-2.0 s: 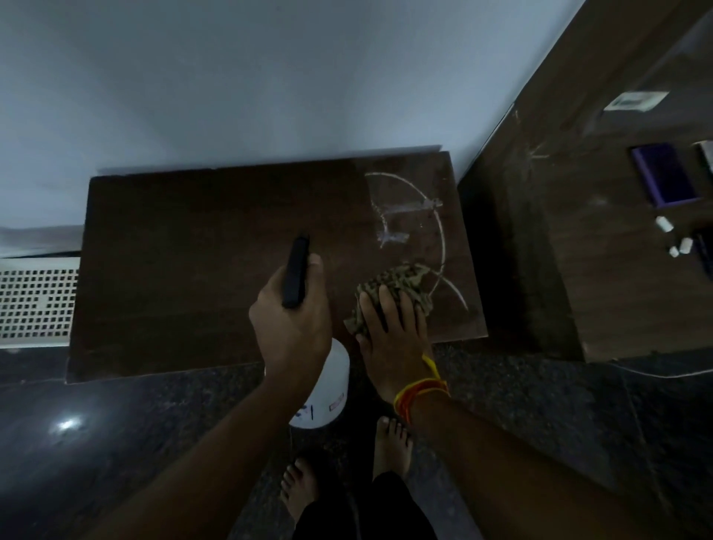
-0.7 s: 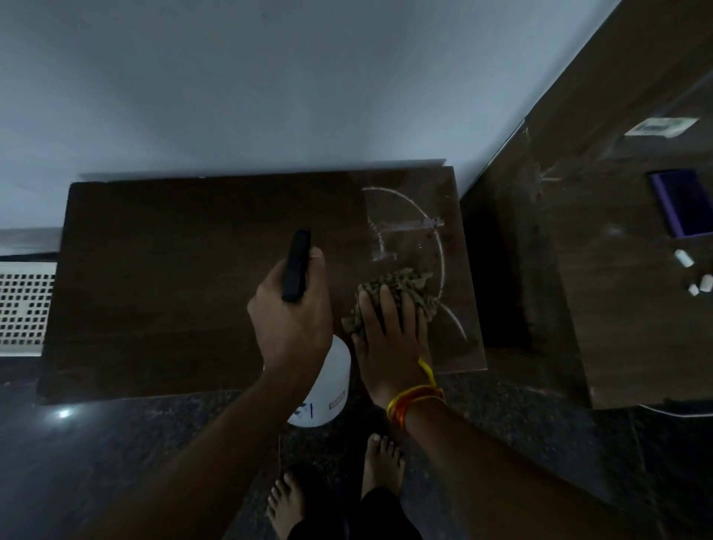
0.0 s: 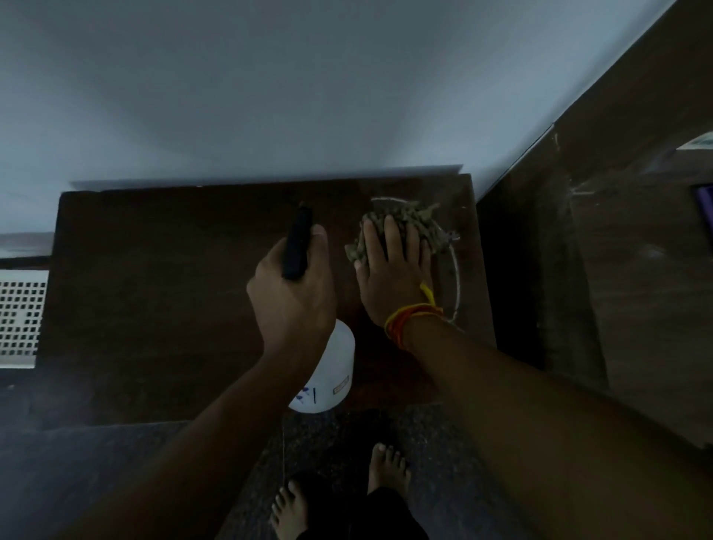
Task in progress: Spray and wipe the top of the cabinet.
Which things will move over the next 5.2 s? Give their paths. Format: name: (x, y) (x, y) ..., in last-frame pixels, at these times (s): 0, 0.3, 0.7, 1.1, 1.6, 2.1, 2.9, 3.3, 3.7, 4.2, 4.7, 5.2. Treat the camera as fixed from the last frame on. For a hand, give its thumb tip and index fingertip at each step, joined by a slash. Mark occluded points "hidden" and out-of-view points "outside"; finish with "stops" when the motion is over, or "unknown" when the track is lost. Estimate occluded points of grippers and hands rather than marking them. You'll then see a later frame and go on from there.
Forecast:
white spray bottle with black trigger: (331, 359) (333, 334) (320, 330) (323, 325) (329, 343) (354, 352) (382, 405) (363, 498) outside (397, 517) (427, 480) (433, 438)
olive checked cleaning cloth: (399, 226) (398, 235) (389, 193) (384, 182) (398, 186) (415, 193) (436, 273) (436, 343) (449, 357) (472, 318) (473, 308) (468, 274)
left hand: (316, 226)/(326, 255) (317, 203)/(327, 230) (308, 202)/(317, 230) (309, 201)/(316, 224) (311, 219)/(321, 246) (335, 222)/(345, 253) (363, 264)/(374, 296) (351, 345)/(359, 379) (360, 391)/(372, 427) (381, 370)/(392, 403) (413, 331)/(420, 367) (416, 296)/(427, 328)
right hand: (360, 264)/(373, 224) (362, 279)/(374, 238) (355, 228)/(368, 189) (350, 215)/(361, 177) (365, 222)/(376, 184) (380, 232)/(390, 192) (397, 314)/(408, 270) (395, 380)/(407, 336) (411, 393)/(422, 350) (441, 351)/(451, 310) (442, 341)/(453, 298) (439, 305)/(450, 264)

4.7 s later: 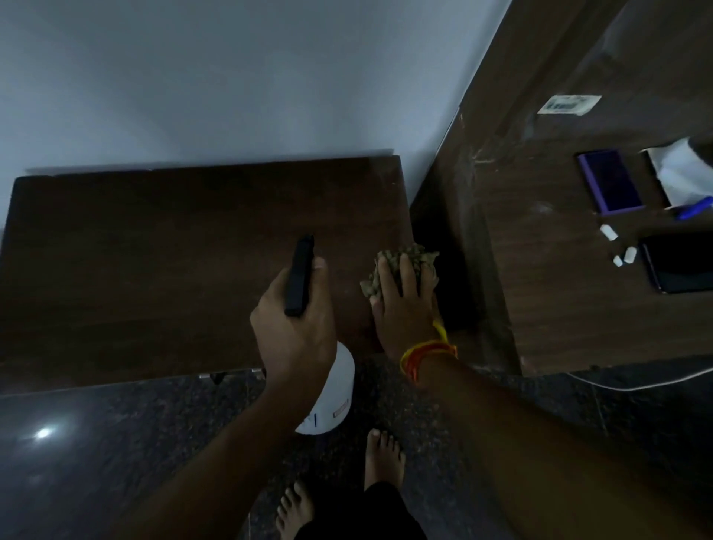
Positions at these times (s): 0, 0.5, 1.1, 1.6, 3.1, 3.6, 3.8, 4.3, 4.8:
white spray bottle with black trigger: (332, 382) (338, 347) (344, 287) (335, 266) (197, 483) (124, 537) outside outside outside
olive checked cleaning cloth: (402, 267) (398, 237) (390, 187) (384, 165) (375, 307) (346, 316) (327, 311) (365, 308) (307, 320)
left hand: (319, 257)/(327, 289) (323, 229)/(334, 257) (324, 174)/(334, 199) (313, 158)/(322, 185) (184, 341)/(196, 370) (113, 395)/(134, 417) (84, 398)/(108, 420) (157, 418)/(177, 441) (132, 450)/(148, 477)
right hand: (376, 298)/(385, 260) (373, 267)/(382, 230) (368, 218)/(376, 182) (364, 190)/(370, 158) (339, 338)/(353, 300) (318, 346)/(327, 309) (292, 340)/(307, 302) (338, 337)/(345, 302) (280, 352)/(280, 312)

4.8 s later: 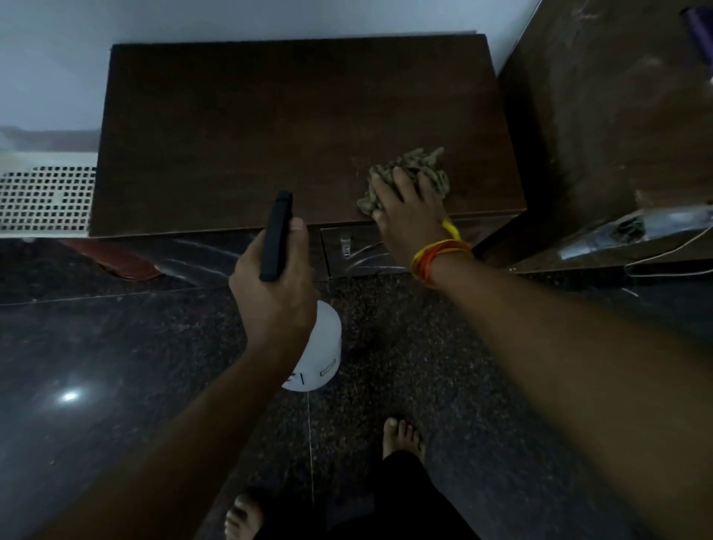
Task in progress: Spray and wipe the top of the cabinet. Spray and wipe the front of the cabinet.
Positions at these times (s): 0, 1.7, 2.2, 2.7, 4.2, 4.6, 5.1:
white spray bottle with black trigger: (317, 342) hidden (267, 390) (250, 390) (269, 426) (255, 416) (240, 381)
olive checked cleaning cloth: (407, 177) hidden (312, 252) (294, 288) (329, 291) (316, 283) (289, 277)

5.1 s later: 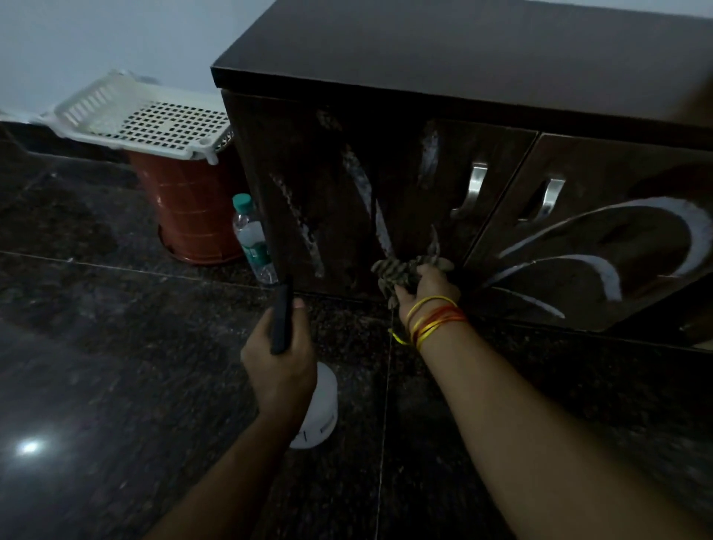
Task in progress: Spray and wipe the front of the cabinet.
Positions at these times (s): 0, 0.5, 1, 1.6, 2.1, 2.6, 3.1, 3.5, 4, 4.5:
white spray bottle with black trigger: (313, 402) (287, 359) (277, 356) (259, 332) (248, 312) (236, 311) (215, 315) (219, 314) (208, 318) (215, 331)
olive checked cleaning cloth: (405, 274) (388, 209) (403, 178) (363, 156) (339, 138) (323, 107) (295, 97) (280, 104) (266, 111) (279, 190)
left hand: (296, 300)/(304, 331) (292, 250)/(294, 279) (273, 244)/(281, 268) (252, 222)/(260, 253) (234, 203)/(248, 230) (227, 206)/(240, 232) (209, 207)/(221, 234) (212, 208)/(224, 235) (200, 212)/(220, 233) (211, 230)/(223, 253)
right hand: (413, 268)/(426, 270) (392, 205)/(413, 207) (399, 173)/(425, 170) (349, 174)/(364, 154) (329, 175)/(323, 141) (316, 146)/(305, 113) (296, 135)/(277, 107) (283, 148)/(249, 103) (270, 147)/(236, 106) (275, 223)/(258, 193)

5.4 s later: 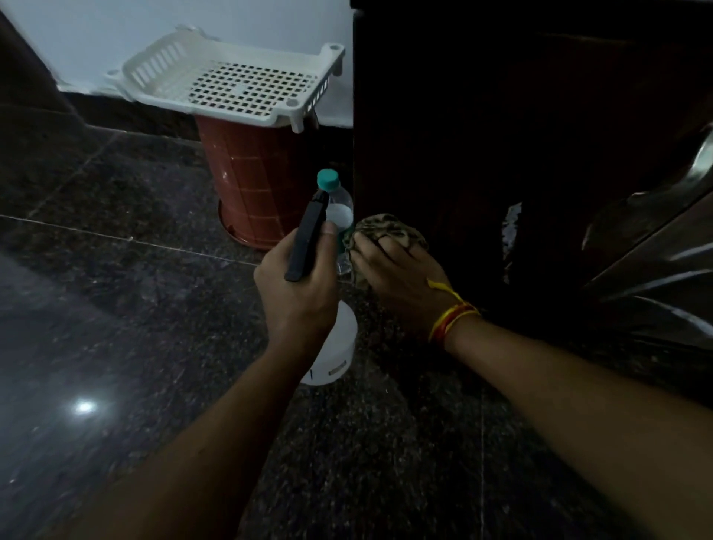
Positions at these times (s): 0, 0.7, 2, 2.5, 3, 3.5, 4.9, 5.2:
white spray bottle with black trigger: (333, 340) (341, 340) (354, 338) (374, 325) (396, 318) (405, 320) (374, 312) (391, 315)
olive checked cleaning cloth: (384, 235) (425, 274) (430, 244) (464, 214) (494, 192) (577, 91) (465, 3) (635, 41)
left hand: (325, 221)/(330, 255) (337, 218)/(339, 256) (347, 219)/(349, 255) (364, 196)/(377, 233) (387, 177)/(401, 209) (398, 182)/(409, 218) (351, 169)/(366, 212) (378, 165)/(394, 201)
right hand: (375, 273)/(357, 250) (420, 311)/(403, 291) (432, 293)/(407, 267) (459, 260)/(436, 226) (491, 226)/(464, 190) (585, 126)/(581, 71) (452, 40)/(430, 9) (641, 69)/(602, 24)

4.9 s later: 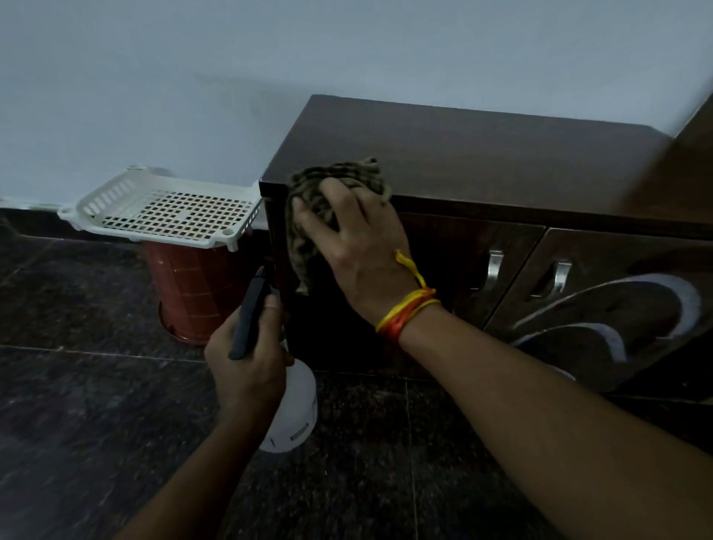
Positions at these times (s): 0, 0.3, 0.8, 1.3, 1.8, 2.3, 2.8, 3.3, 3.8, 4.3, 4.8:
white spray bottle with black trigger: (291, 402) (302, 404) (320, 412) (346, 418) (352, 418) (359, 417) (368, 419) (361, 419) (384, 415) (440, 415) (444, 393)
olive checked cleaning cloth: (329, 200) (428, 217) (419, 297) (414, 317) (404, 361) (413, 374) (375, 364) (356, 370) (423, 354) (459, 322) (488, 308)
left hand: (267, 296)/(283, 322) (284, 295)/(300, 316) (308, 309)/(319, 328) (334, 321)/(345, 341) (339, 326)/(350, 341) (343, 325)/(355, 340) (349, 327)/(359, 338) (345, 326)/(355, 340) (376, 321)/(380, 334) (421, 311)/(434, 327) (435, 284)/(431, 311)
right hand: (322, 222)/(310, 200) (435, 231)/(410, 208) (420, 322)/(412, 305) (413, 335)/(414, 319) (401, 384)/(402, 368) (426, 385)/(425, 374) (382, 376)/(384, 362) (369, 378)/(378, 372) (436, 366)/(447, 352) (469, 334)/(476, 313) (502, 318)/(501, 296)

